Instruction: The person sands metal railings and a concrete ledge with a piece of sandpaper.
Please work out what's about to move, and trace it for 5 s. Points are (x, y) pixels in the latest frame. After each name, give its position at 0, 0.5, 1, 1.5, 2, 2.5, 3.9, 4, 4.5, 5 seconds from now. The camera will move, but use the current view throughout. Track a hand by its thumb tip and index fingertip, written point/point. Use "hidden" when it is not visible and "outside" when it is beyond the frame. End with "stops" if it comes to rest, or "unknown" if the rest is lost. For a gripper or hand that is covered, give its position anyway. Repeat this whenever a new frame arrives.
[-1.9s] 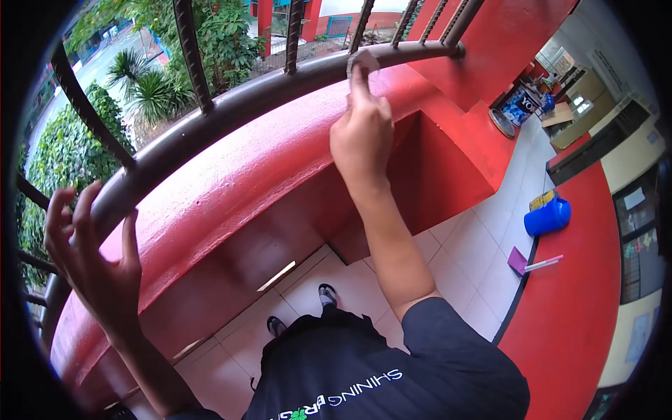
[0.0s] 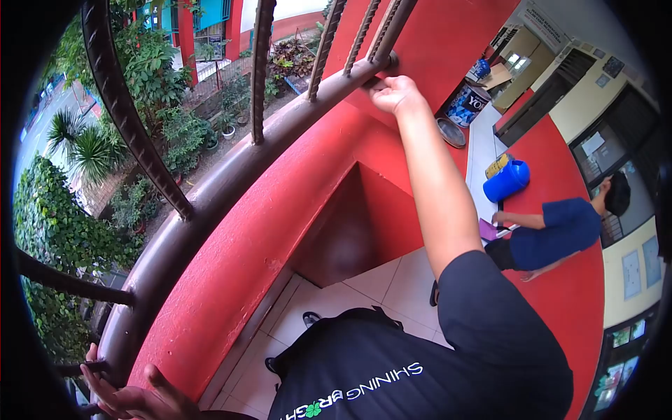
small reddish-brown sandpaper piece: (373, 83) (359, 95) (338, 117) (339, 109) (323, 120) (268, 175) (290, 152) (283, 160) (312, 128) (361, 84)
left hand: (153, 367)/(81, 360) (158, 363)/(80, 361) (145, 340)/(90, 331) (140, 337)/(90, 327) (155, 337)/(76, 344) (166, 294)/(124, 300) (173, 292)/(121, 293) (168, 293)/(124, 299) (174, 295)/(117, 290) (170, 295)/(117, 291)
right hand: (378, 75)/(361, 71) (369, 74)/(356, 71) (354, 84)/(337, 85) (338, 102)/(320, 102) (331, 112)/(314, 103) (294, 148)/(273, 139) (293, 145)/(275, 135) (287, 151)/(268, 140) (309, 128)/(290, 115) (360, 72)/(351, 64)

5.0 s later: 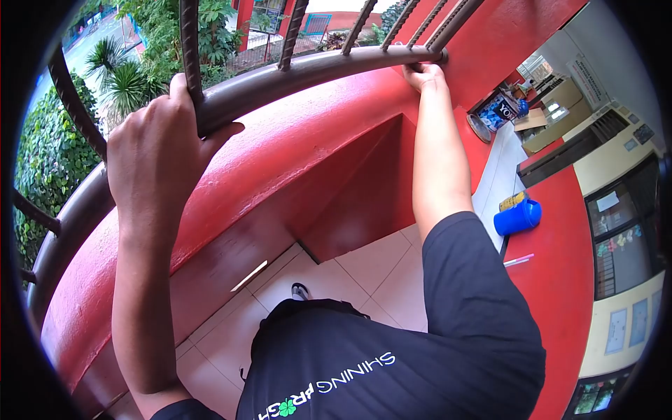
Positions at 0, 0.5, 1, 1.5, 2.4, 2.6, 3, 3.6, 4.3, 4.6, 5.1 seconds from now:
small reddish-brown sandpaper piece: (414, 67) (399, 69) (366, 132) (409, 322) (366, 256) (371, 263) (387, 310) (364, 255) (352, 78) hidden hidden
left hand: (227, 127)/(179, 101) (225, 126)/(177, 102) (226, 128)/(178, 107) (188, 131)/(175, 112) (189, 120)/(180, 106) (186, 120)/(179, 105) (187, 130)/(166, 114) (181, 132)/(165, 121) (173, 142)/(164, 97) (86, 223)/(47, 213) (103, 234)/(50, 216)
right hand: (415, 58)/(410, 50) (406, 65)/(395, 58) (382, 140)/(365, 121) (416, 321)/(414, 313) (373, 252)/(360, 257) (375, 256)/(363, 257) (391, 310)/(382, 307) (378, 262)/(365, 246) (366, 71)/(347, 62) (348, 77)/(323, 68) (331, 75)/(308, 69)

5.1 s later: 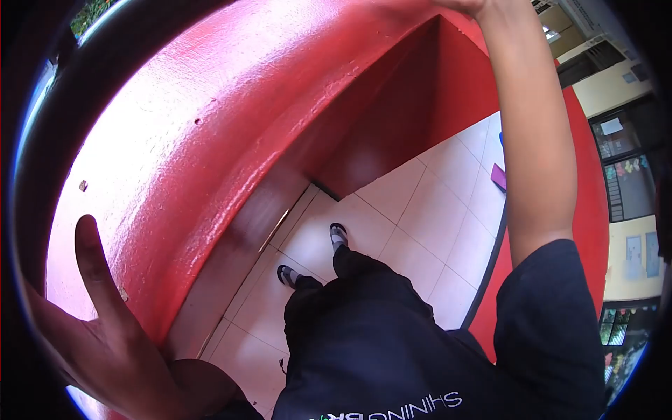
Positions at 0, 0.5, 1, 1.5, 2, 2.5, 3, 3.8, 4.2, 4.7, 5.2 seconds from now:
small reddish-brown sandpaper piece: hidden hidden outside outside outside outside outside outside (433, 160) (402, 240) (454, 266)
right hand: outside outside outside outside outside outside outside outside (428, 168)/(421, 162) (457, 242)/(457, 236) (462, 265)/(450, 254)

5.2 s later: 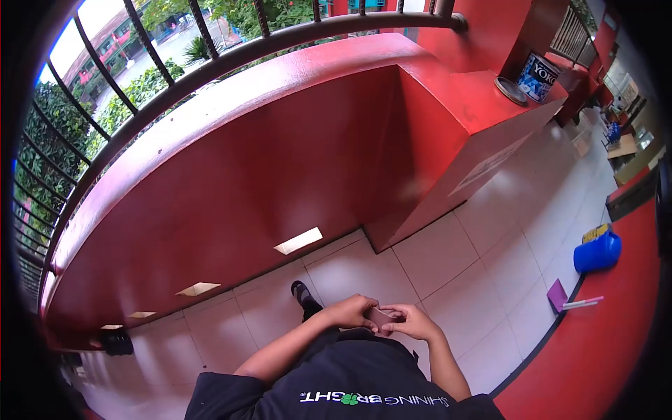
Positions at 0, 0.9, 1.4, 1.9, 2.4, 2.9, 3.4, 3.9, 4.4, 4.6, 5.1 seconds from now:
small reddish-brown sandpaper piece: (380, 317) (399, 264) (295, 23) (280, 36) (296, 29) (301, 27) (308, 28) (380, 13) (328, 19) (343, 14) (342, 19)
left hand: (375, 328)/(374, 312) (270, 260)/(273, 253) (236, 61)/(212, 33) (244, 63)/(227, 51) (244, 65)/(227, 52) (242, 65)/(225, 53) (243, 64)/(225, 54) (241, 64)/(228, 48) (241, 64)/(224, 52) (243, 64)/(229, 48) (241, 64)/(223, 54)
right hand: (387, 319)/(384, 304) (402, 263)/(393, 252) (300, 34)/(282, 17) (292, 49)/(284, 27) (308, 48)/(291, 22) (304, 51)/(296, 23) (306, 45)/(313, 25) (369, 26)/(374, 17) (331, 38)/(327, 14) (341, 36)/(339, 15) (340, 32)/(341, 22)

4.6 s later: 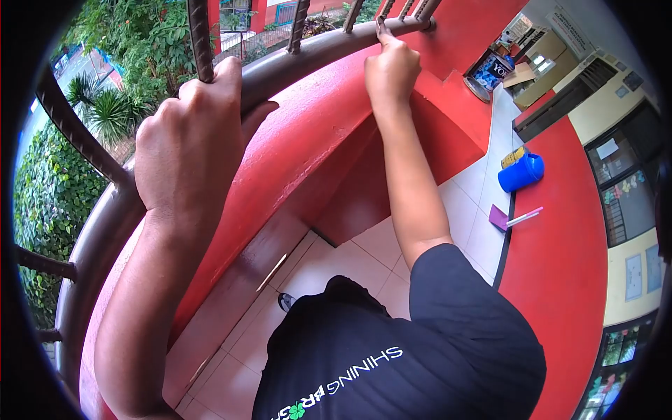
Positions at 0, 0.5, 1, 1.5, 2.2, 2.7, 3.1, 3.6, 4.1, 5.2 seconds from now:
small reddish-brown sandpaper piece: (382, 27) (377, 33) (389, 30) (366, 24) (365, 22) (366, 20) (365, 20) (364, 18) (366, 19) (365, 31)
left hand: (268, 107)/(221, 72) (261, 106)/(216, 88) (267, 108)/(218, 73) (265, 108)/(217, 74) (266, 107)/(222, 68) (260, 108)/(214, 84) (264, 107)/(217, 74) (266, 108)/(219, 70) (258, 107)/(214, 89) (259, 106)/(213, 86)
right hand: (378, 58)/(371, 26) (375, 51)/(371, 35) (394, 55)/(387, 23) (388, 47)/(365, 23) (376, 47)/(361, 21) (368, 47)/(359, 20) (367, 37)/(361, 19) (368, 28)/(361, 21) (369, 28)/(363, 25) (370, 43)/(364, 26)

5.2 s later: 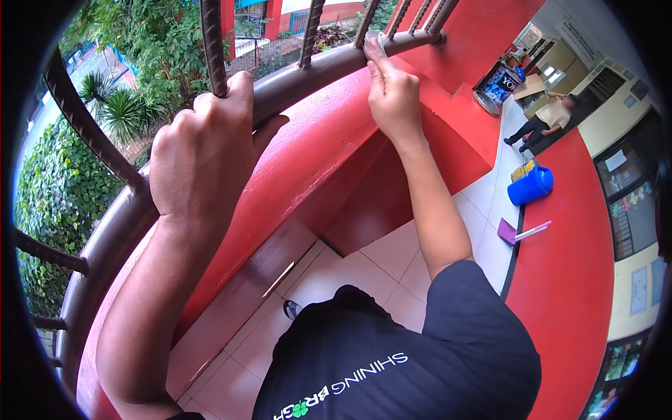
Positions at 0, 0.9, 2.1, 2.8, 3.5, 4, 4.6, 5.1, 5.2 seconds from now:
small reddish-brown sandpaper piece: (375, 46) (385, 134) hidden hidden (568, 200) (424, 39) (342, 66) (341, 46) (335, 48)
left hand: (271, 120)/(227, 99) (283, 117)/(234, 89) (438, 66)/(394, 44) (251, 105)/(170, 78) (210, 152)/(156, 150) (155, 181)/(101, 164) (165, 186)/(111, 177) (172, 188)/(115, 182) (174, 188)/(115, 184)
right hand: (379, 58)/(373, 41) (399, 163)/(390, 142) (447, 323)/(442, 331) (477, 247)/(482, 231) (565, 217)/(564, 209) (418, 47)/(416, 37) (352, 92)/(343, 68) (354, 70)/(342, 53) (351, 71)/(336, 54)

